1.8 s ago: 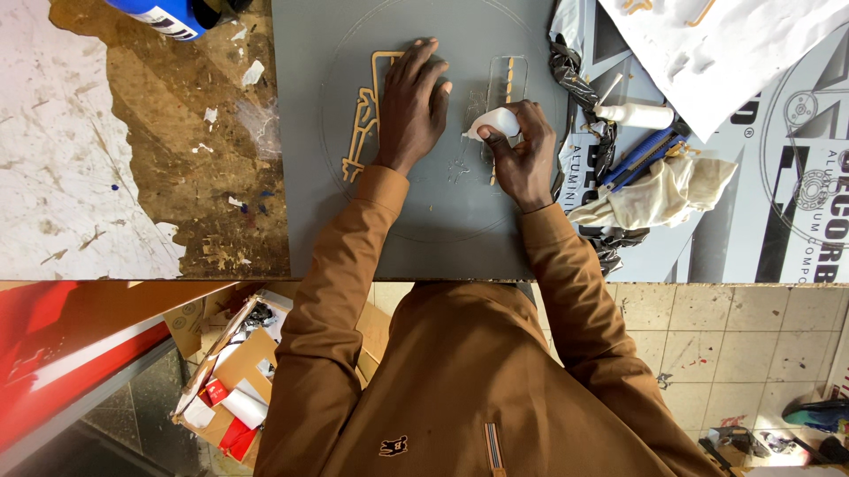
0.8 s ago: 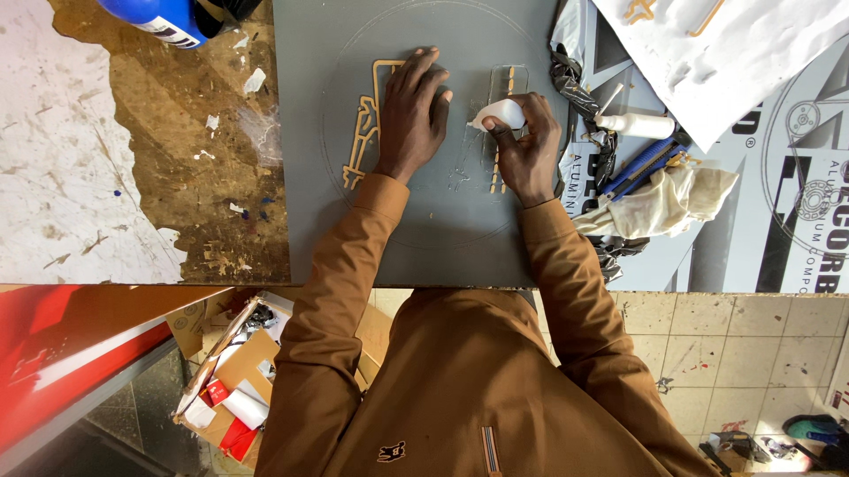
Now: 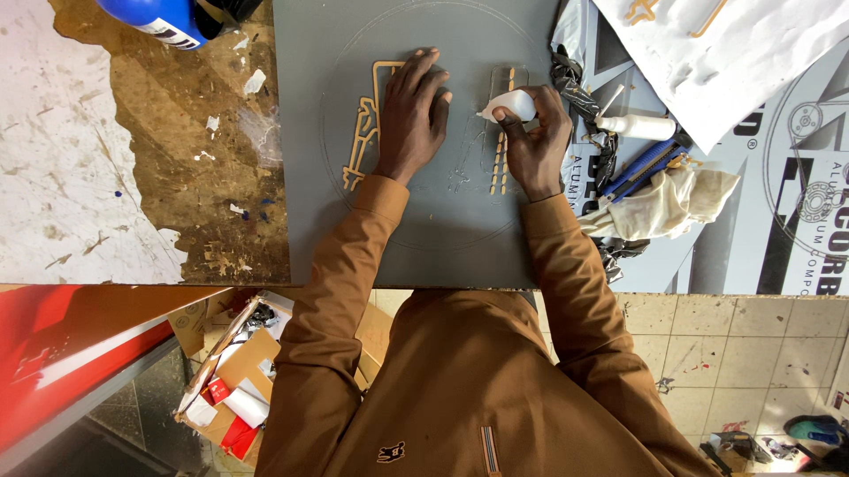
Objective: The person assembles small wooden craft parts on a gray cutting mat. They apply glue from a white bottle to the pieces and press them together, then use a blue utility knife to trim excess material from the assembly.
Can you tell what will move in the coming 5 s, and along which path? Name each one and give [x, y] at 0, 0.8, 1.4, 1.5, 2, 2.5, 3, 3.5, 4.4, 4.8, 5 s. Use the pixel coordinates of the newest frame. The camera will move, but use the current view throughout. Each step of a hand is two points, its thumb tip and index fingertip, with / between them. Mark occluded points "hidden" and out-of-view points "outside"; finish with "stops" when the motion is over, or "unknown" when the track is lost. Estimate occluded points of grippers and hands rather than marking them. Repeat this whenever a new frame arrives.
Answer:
small translucent glue bottle: [511, 106] [507, 94] [516, 94] [517, 96] [522, 105] [527, 109] [527, 119] [513, 120] [518, 116] [535, 104] [564, 91]
right hand: [495, 107]/[511, 103] [490, 95]/[506, 86] [501, 94]/[516, 91] [502, 97]/[518, 94] [507, 104]/[520, 100] [513, 108]/[527, 107] [511, 119]/[526, 117] [499, 121]/[514, 115] [500, 116]/[516, 111] [523, 106]/[532, 103] [563, 88]/[561, 88]

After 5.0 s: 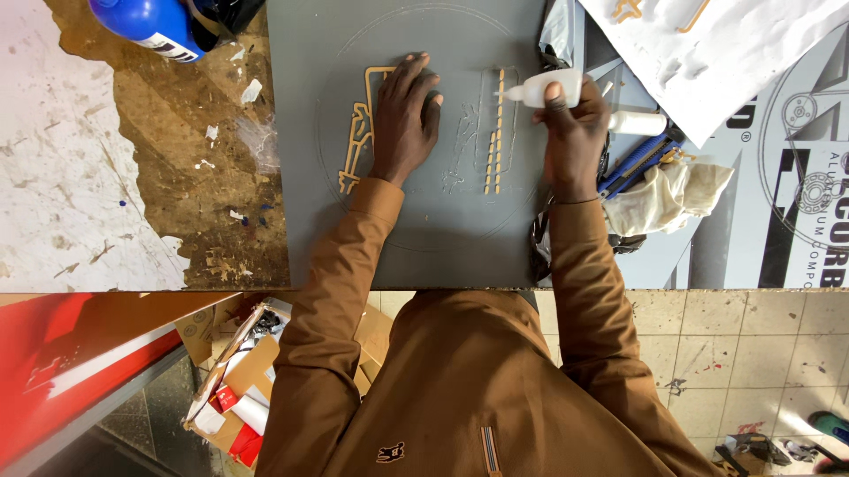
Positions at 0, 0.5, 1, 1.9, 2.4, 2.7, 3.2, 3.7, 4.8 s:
small translucent glue bottle: [549, 89] [557, 82] [523, 68] [546, 66] [573, 70] [595, 88] [730, 73] [753, 41] [735, 55]
tan and white outline cutout: [659, 11] [659, 11] [659, 11] [659, 11] [659, 11] [659, 11] [659, 11] outside [509, 146]
left hand: [434, 94]/[438, 82] [435, 92]/[437, 81] [434, 94]/[438, 84] [433, 94]/[437, 84] [435, 93]/[437, 82] [438, 100]/[438, 85] [594, 38]/[593, 24] [619, 4]/outside [467, 203]/[460, 199]
right hand: [548, 86]/[547, 86] [553, 78]/[560, 81] [509, 71]/[525, 68] [532, 66]/[550, 66] [560, 69]/[574, 70] [591, 95]/[607, 85] [702, 86]/[730, 67] [723, 55]/[771, 42] [524, 188]/[528, 173]

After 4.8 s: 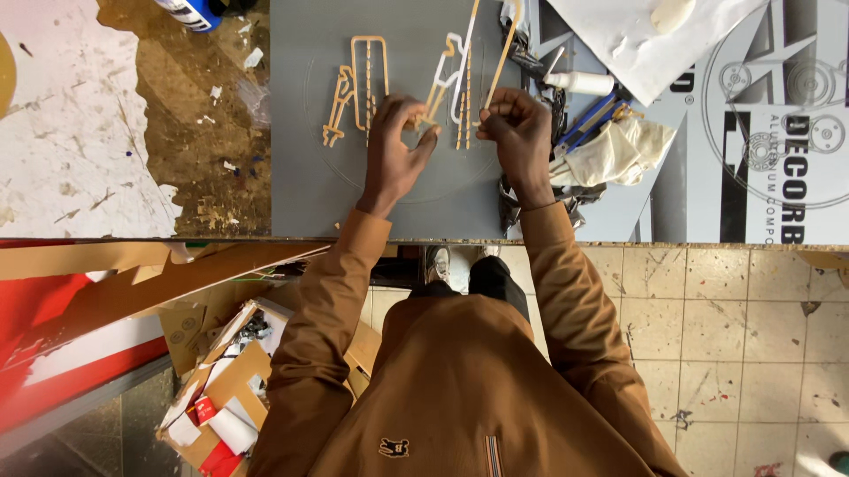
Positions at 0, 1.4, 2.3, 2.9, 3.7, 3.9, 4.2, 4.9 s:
tan and white outline cutout: [467, 69] [457, 83] stops
right hand: [485, 116]/[487, 101] [477, 123]/[479, 107] [475, 126]/[475, 113] stops

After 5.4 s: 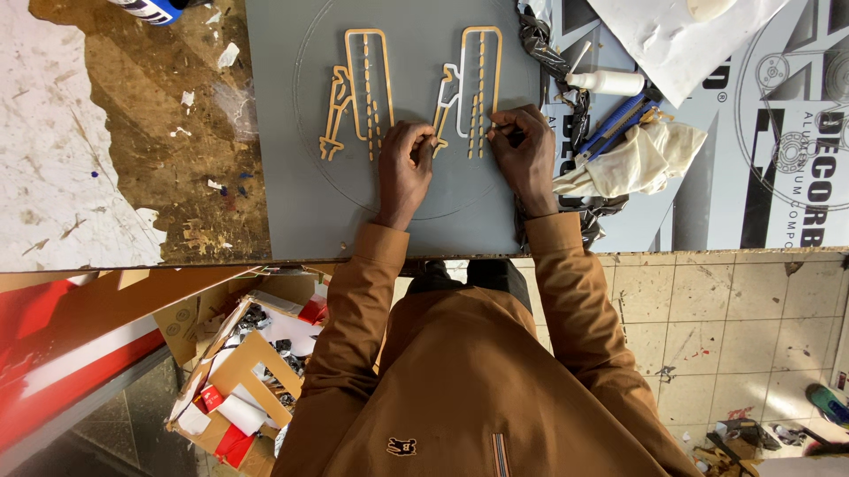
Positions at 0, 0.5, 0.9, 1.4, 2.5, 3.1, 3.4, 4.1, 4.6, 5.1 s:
white spray bottle with thin nozzle: [612, 82] [612, 82] [612, 82] [612, 82] [612, 82] [594, 86] [589, 74] [464, 171] [461, 172] [500, 146]
left hand: [433, 136]/[434, 131] [431, 136]/[434, 129] [433, 137]/[436, 139] [432, 141]/[433, 139] [443, 149]/[428, 150] [434, 146]/[431, 153] [435, 142]/[431, 153] [416, 141]/[431, 147] [417, 142]/[425, 149] [425, 138]/[430, 142]
right hand: [490, 134]/[491, 121] [490, 135]/[493, 107] [488, 136]/[491, 108] [489, 134]/[491, 110] [493, 134]/[494, 109] [604, 86]/[605, 76] [582, 83]/[593, 53] [450, 168]/[463, 174] [453, 166]/[463, 180] [516, 125]/[480, 139]

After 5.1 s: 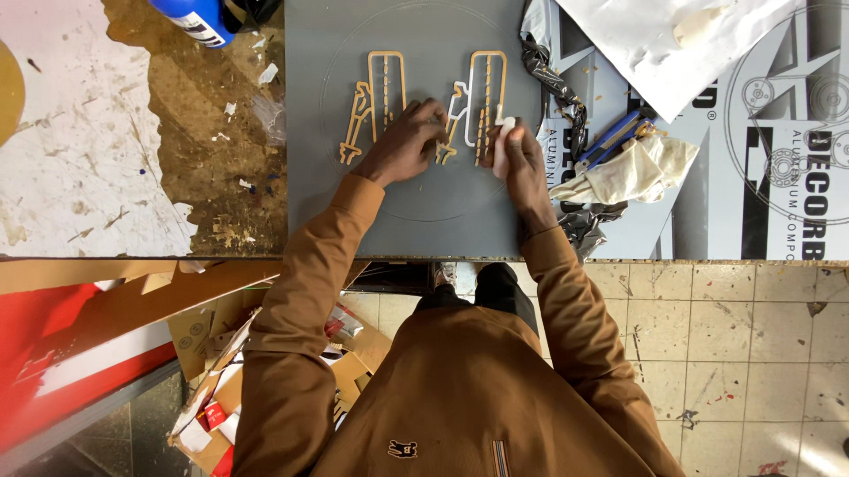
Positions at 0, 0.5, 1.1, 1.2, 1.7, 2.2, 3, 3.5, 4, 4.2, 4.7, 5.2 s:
white spray bottle with thin nozzle: [503, 148] [493, 162] [477, 121] [538, 90] [601, 87] [604, 97] stops
blue utility knife: [612, 139] [612, 139] [612, 139] [612, 139] [612, 139] [612, 139] [612, 139] [612, 139] [612, 139] [612, 139] [605, 143] [649, 120]
tiny tan craft piece: hidden hidden hidden hidden hidden hidden hidden hidden hidden outside [473, 93] [433, 113]
left hand: [437, 146]/[441, 149] [448, 107]/[462, 96] [454, 106]/[461, 93] [453, 111]/[460, 97] [454, 110]/[460, 99] [455, 105]/[456, 103] outside unknown
right hand: [516, 126]/[485, 141] [480, 155]/[488, 167] [458, 128]/[484, 128] [516, 101]/[532, 87] [589, 87]/[613, 74] [531, 83]/[533, 80] outside outside outside [599, 64]/[594, 59] [613, 158]/[597, 141] [639, 123]/[650, 108]

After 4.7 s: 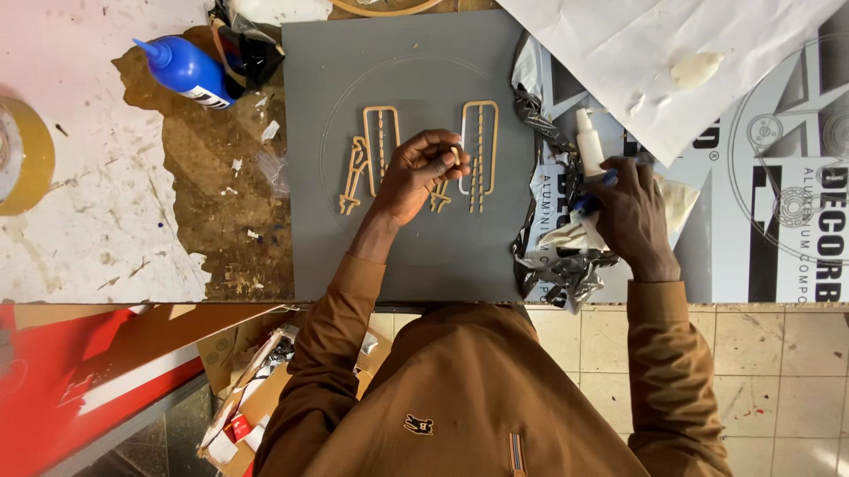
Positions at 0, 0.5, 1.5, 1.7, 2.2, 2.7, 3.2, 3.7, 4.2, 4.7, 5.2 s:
blue utility knife: [596, 192] [630, 187] [491, 235] [487, 236] [475, 241] [474, 185] [484, 186] [490, 192] [500, 201] [513, 193] [514, 194]
tiny tan craft piece: [455, 155] [418, 173] [458, 171] [446, 172] [418, 173] [440, 181] [452, 191] [458, 194] [467, 205] [479, 199] [481, 201]
left hand: [453, 156]/[458, 140] [420, 178]/[418, 161] [454, 171]/[454, 156] [440, 173]/[442, 165] [415, 174]/[416, 164] [433, 178]/[436, 167] [445, 191]/[452, 185] [452, 193]/[459, 184] [462, 203]/[470, 198] [473, 198]/[482, 190] [480, 200]/[488, 196]
right hand: [606, 205]/[588, 188] [621, 186]/[632, 171] [482, 192]/[468, 193] [478, 194]/[466, 197] [464, 201]/[455, 204] [457, 180]/[457, 178] [460, 184]/[457, 188] [470, 185]/[463, 189] [477, 199]/[469, 199] [487, 193]/[480, 195] [497, 195]/[487, 198]

